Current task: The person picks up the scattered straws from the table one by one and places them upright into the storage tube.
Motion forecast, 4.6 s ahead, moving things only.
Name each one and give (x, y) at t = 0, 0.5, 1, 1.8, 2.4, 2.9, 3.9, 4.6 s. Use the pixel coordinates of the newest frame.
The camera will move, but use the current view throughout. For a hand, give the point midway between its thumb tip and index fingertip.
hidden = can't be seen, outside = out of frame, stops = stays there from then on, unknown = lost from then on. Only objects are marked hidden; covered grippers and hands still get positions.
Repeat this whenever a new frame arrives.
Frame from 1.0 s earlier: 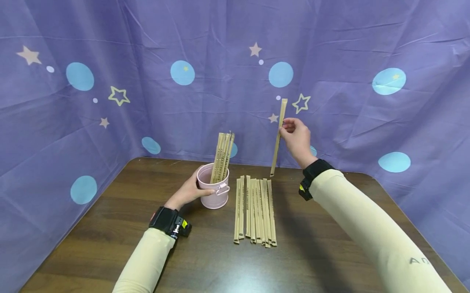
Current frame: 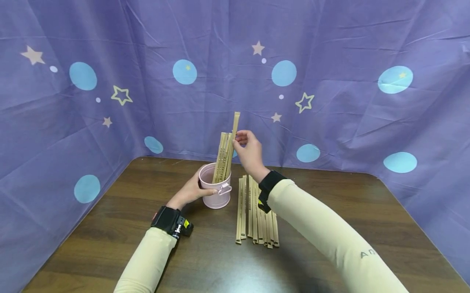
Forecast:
paper-wrapped straw: (231, 152) (227, 167) (227, 167) hidden hidden hidden hidden hidden
paper-wrapped straw: (274, 213) (274, 213) (274, 213) (274, 213) (277, 212) (280, 209) (297, 144) (260, 133)
right hand: (240, 138) (238, 157) (262, 160) (277, 197) (278, 197) (283, 194) (309, 131) (270, 119)

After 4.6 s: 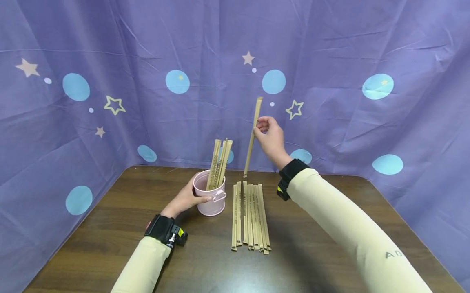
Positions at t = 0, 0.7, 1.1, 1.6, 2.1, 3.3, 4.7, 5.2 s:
paper-wrapped straw: (252, 138) (226, 151) (221, 170) hidden hidden hidden hidden hidden
paper-wrapped straw: (264, 217) (264, 217) (264, 217) (264, 217) (264, 217) (264, 216) (281, 158) (269, 143)
right hand: (261, 124) (236, 137) (232, 157) (234, 165) (260, 176) (269, 205) (291, 148) (277, 132)

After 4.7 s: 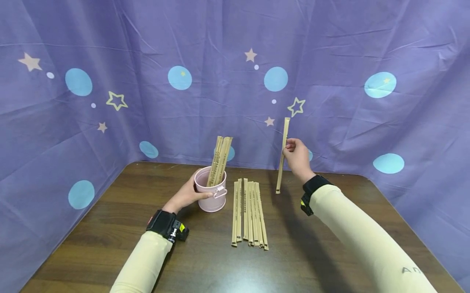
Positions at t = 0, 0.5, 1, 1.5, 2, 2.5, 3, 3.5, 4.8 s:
paper-wrapped straw: (283, 155) (270, 140) (239, 133) (228, 152) (222, 168) hidden hidden hidden hidden
paper-wrapped straw: (262, 216) (262, 216) (262, 216) (262, 216) (262, 216) (262, 216) (262, 216) (262, 216) (279, 180)
right hand: (292, 145) (279, 129) (247, 123) (236, 142) (232, 162) (238, 165) (263, 185) (266, 202) (285, 167)

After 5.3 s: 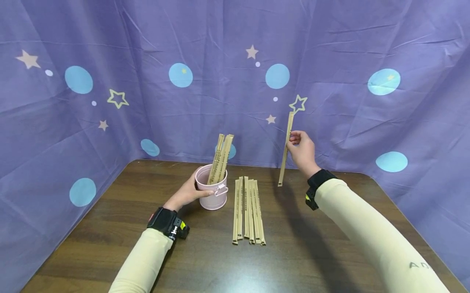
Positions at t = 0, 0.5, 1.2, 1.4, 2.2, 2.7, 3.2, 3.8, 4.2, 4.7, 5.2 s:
paper-wrapped straw: (286, 149) (265, 137) (229, 141) (228, 151) (223, 168) hidden hidden hidden hidden hidden hidden
paper-wrapped straw: (260, 212) (260, 212) (260, 212) (260, 212) (260, 212) (260, 212) (260, 212) (260, 212) (261, 212) (262, 206) (274, 165)
right hand: (296, 138) (274, 125) (238, 127) (236, 139) (234, 159) (255, 163) (263, 182) (263, 198) (264, 199) (265, 192) (283, 154)

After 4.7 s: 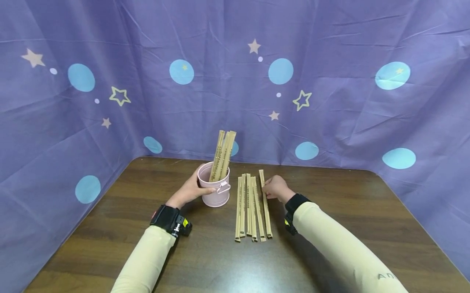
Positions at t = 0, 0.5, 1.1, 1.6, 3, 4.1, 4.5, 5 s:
paper-wrapped straw: (265, 203) (277, 162) (288, 141) (267, 127) (228, 158) hidden hidden hidden
right hand: (268, 190) (286, 151) (299, 130) (277, 117) (238, 146) (255, 169) (263, 194) (264, 199)

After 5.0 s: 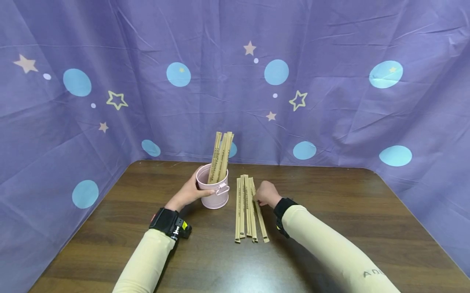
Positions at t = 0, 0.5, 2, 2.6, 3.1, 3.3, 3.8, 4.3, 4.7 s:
paper-wrapped straw: (258, 210) (260, 209) (259, 134) (225, 133) (221, 153) (221, 162) (221, 167) hidden hidden
right hand: (263, 200) (261, 199) (266, 128) (231, 125) (228, 145) (228, 153) (232, 158) (252, 172) (260, 193)

